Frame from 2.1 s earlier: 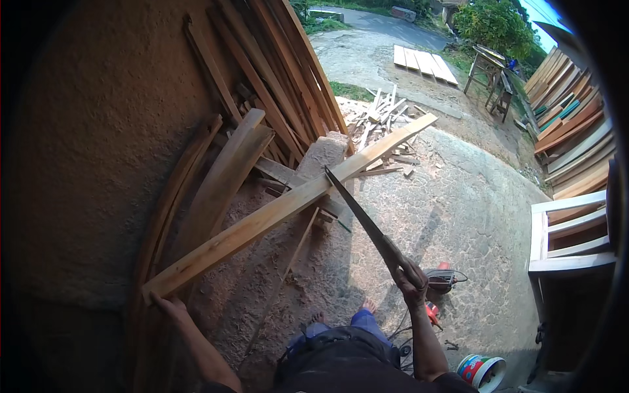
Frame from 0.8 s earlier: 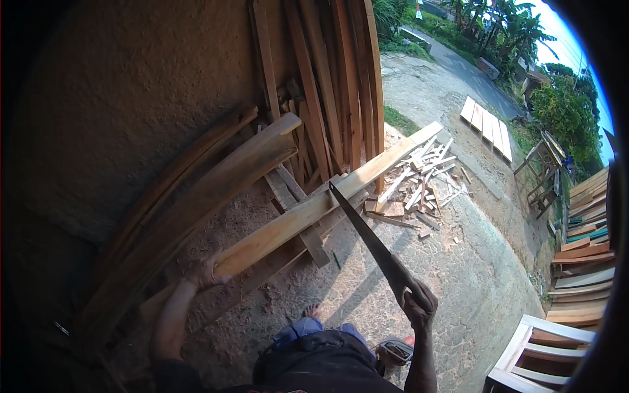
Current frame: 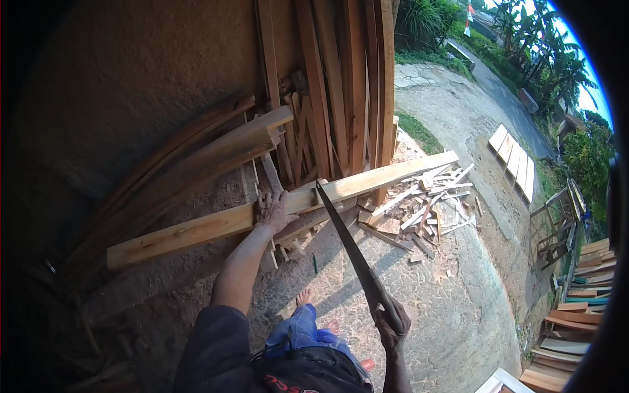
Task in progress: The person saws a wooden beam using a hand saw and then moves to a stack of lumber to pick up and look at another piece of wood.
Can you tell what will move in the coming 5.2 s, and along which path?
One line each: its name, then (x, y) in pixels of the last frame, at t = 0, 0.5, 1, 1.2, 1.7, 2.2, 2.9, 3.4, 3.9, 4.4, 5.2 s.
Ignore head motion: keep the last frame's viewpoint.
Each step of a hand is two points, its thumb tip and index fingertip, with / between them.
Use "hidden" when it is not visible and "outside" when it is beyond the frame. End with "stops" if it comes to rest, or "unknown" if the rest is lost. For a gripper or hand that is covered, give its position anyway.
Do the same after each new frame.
hand saw: (361, 265) (352, 269) (355, 269) (354, 268) (350, 264) (338, 231) (331, 219) (330, 219) (333, 235) (339, 251) (314, 200)
left hand: (297, 219)/(285, 190) (291, 210)/(285, 195) (300, 193)/(294, 196) (302, 193)/(294, 197) (305, 191)/(293, 198) (304, 190)/(292, 197) (297, 192)/(291, 198) (293, 194)/(291, 199) (292, 197)/(290, 201) (294, 193)/(290, 200) (286, 200)/(283, 203)
right hand: (377, 312)/(387, 296) (371, 322)/(381, 305) (372, 321)/(382, 302) (375, 320)/(385, 302) (372, 318)/(381, 300) (359, 281)/(368, 263) (349, 269)/(355, 251) (346, 269)/(353, 251) (354, 285)/(359, 268) (360, 300)/(363, 286) (331, 253)/(337, 235)

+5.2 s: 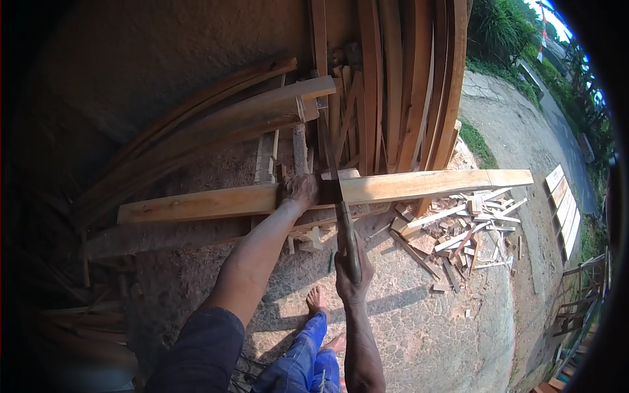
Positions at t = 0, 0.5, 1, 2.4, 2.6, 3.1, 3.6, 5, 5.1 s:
hand saw: (338, 195) (342, 200) (345, 215) (347, 206) (352, 285) (350, 279) (348, 264) (345, 236) (345, 223)
left hand: (311, 186)/(307, 188) (317, 189)/(315, 192) (318, 189)/(315, 190) (323, 186)/(323, 187) (326, 181)/(321, 187) (323, 179)/(321, 186) (323, 185)/(321, 188) (323, 182)/(321, 187) (319, 182)/(315, 186)
right hand: (339, 267)/(354, 247) (342, 268)/(356, 249) (343, 281)/(357, 264) (347, 273)/(361, 251) (348, 349)/(361, 330) (345, 344)/(354, 330) (344, 327)/(353, 314) (340, 300)/(356, 286) (339, 295)/(355, 280)

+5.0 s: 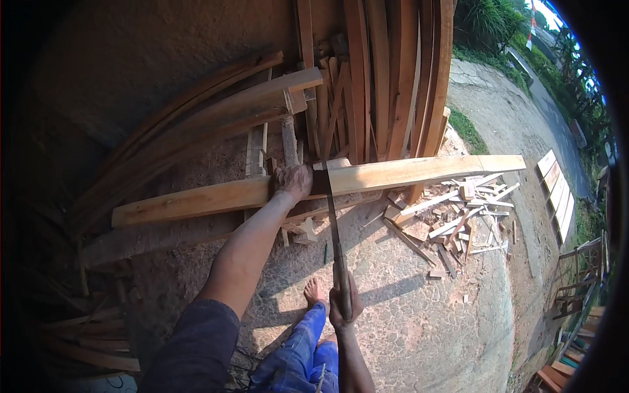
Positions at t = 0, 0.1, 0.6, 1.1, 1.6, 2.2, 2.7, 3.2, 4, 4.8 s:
hand saw: (333, 224) (332, 212) (347, 227) (341, 226) (339, 222) (340, 227) (335, 205) (334, 205) (335, 219) (348, 239)
right hand: (333, 289)/(348, 274) (332, 285)/(347, 268) (350, 296)/(367, 277) (348, 295)/(364, 275) (348, 292)/(365, 272) (345, 294)/(363, 272) (341, 279)/(358, 258) (342, 278)/(359, 256) (343, 286)/(356, 266) (347, 302)/(365, 281)

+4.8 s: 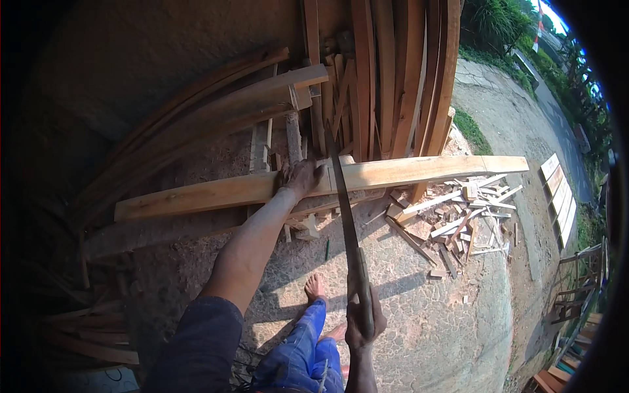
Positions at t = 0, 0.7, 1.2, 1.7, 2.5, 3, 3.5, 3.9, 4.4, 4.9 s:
hand saw: (351, 236) (344, 239) (340, 231) (337, 227) (439, 228) (453, 208) (506, 202) (514, 195) (519, 203) (484, 199)
pale wooden beam with pencil marks: (322, 180) (319, 179) (319, 179) (319, 180) (307, 176) (317, 166) (354, 62) outside outside outside
left hand: (318, 170)/(311, 167) (312, 173)/(309, 168) (313, 170)/(310, 166) (314, 172)/(311, 168) (297, 206)/(301, 166) (290, 191)/(294, 147) (314, 61)/(342, 32) outside outside (425, 193)/(430, 170)
right hand: (348, 299)/(367, 278) (343, 305)/(361, 288) (340, 292)/(356, 275) (337, 287)/(350, 271) (425, 291)/(443, 276) (448, 262)/(455, 251) (503, 249)/(508, 240) (509, 236)/(512, 230) (502, 218)/(508, 216) (483, 205)/(487, 192)

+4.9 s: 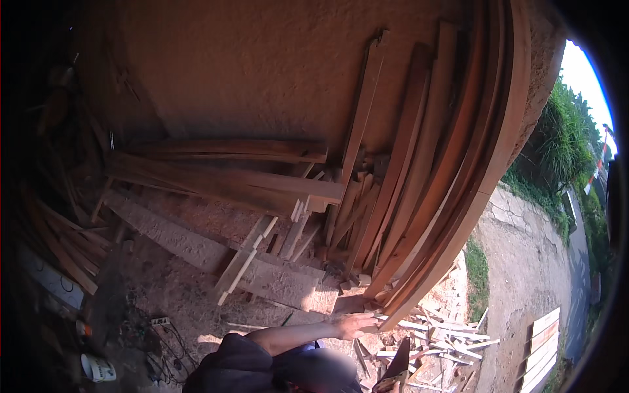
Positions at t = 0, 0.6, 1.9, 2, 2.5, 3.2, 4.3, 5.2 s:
hand saw: (398, 365) hidden (301, 268) (306, 271) (304, 256) (250, 262) (241, 276) (243, 278)
brown rough-edged wooden plank: (197, 183) (197, 183) (188, 188) (188, 189) (169, 218) (157, 236) (155, 245) (161, 258)
left hand: (363, 333)/(378, 319) (279, 307)/(280, 301) (275, 216)/(281, 221) (272, 217)/(277, 222) (235, 266)/(250, 266) (232, 288)/(253, 289) (245, 296)/(252, 299) (233, 300)/(251, 298)
right hand: (391, 370)/(407, 361) (360, 362)/(375, 349) (339, 319)/(354, 306) (344, 316)/(358, 302) (347, 311)/(359, 295) (312, 309)/(311, 290) (300, 312)/(300, 289) (300, 311)/(296, 292)

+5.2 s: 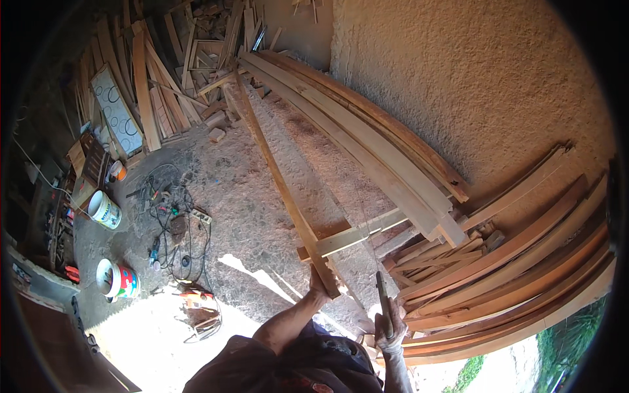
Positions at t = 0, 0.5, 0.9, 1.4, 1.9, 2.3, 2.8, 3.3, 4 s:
hand saw: (377, 267) (418, 208) (399, 181) (391, 183) stops
brown rough-edged wooden plank: (278, 179) (274, 177) (274, 169) (277, 176) (282, 166) (285, 163) (279, 151) (285, 125) (282, 68)
left hand: (309, 259)/(329, 270) (305, 261)/(324, 263) (314, 261)/(314, 263) (312, 260)/(317, 260) (319, 249)/(325, 256) (337, 266)/(340, 277) (318, 226)/(322, 235) (278, 163)/(276, 152) (228, 107)/(229, 96)
right hand: (378, 318)/(389, 301) (404, 268)/(401, 250) (410, 239)/(399, 226) (419, 231)/(409, 223) (364, 286)/(368, 259) (344, 312)/(351, 277) (336, 271)/(338, 234) (316, 217)/(342, 169) (293, 178)/(328, 120)

